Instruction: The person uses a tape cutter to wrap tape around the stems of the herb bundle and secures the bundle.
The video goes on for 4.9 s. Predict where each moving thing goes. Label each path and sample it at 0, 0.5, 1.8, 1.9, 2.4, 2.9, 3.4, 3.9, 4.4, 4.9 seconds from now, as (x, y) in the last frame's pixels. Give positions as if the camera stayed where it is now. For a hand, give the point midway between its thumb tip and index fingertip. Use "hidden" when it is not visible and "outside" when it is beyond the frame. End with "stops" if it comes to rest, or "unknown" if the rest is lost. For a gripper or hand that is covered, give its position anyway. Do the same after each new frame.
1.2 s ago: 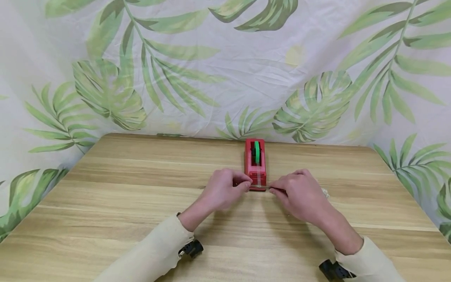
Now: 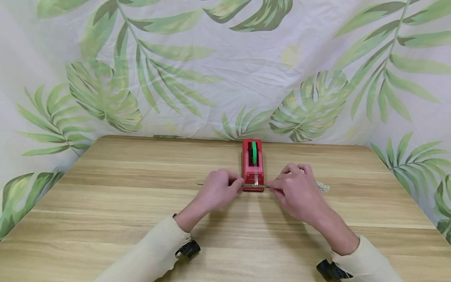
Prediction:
left hand: (235, 185) (234, 185) (235, 184) (236, 183) (243, 169) stops
right hand: (260, 187) (259, 187) (248, 184) stops

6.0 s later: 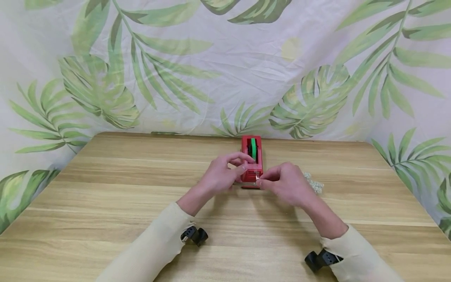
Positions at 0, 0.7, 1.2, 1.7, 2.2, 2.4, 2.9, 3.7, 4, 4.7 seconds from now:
dried herb bundle: (267, 184) (271, 175) (271, 173) (272, 173) (271, 172) (272, 172) (273, 172) (277, 159) (278, 157) (279, 155)
left hand: (243, 165) (249, 177) (248, 175) (247, 174) (247, 173) (247, 173) (248, 175) (236, 162) stops
right hand: (249, 183) (258, 174) (256, 177) (253, 176) (256, 171) (253, 173) (256, 174) (287, 155) (289, 155) (300, 145)

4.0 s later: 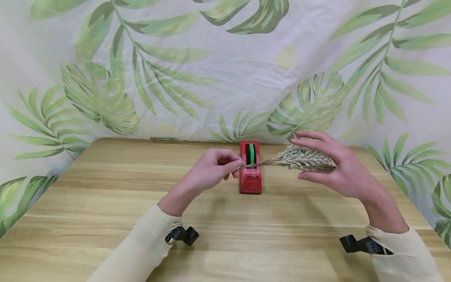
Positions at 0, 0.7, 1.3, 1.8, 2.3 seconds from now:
dried herb bundle: (276, 161) (277, 159) (279, 181) (276, 205) (277, 208)
left hand: (235, 164) (233, 167) (231, 183) (222, 206) (222, 208)
right hand: (287, 159) (297, 149) (294, 181) (291, 200) (291, 203)

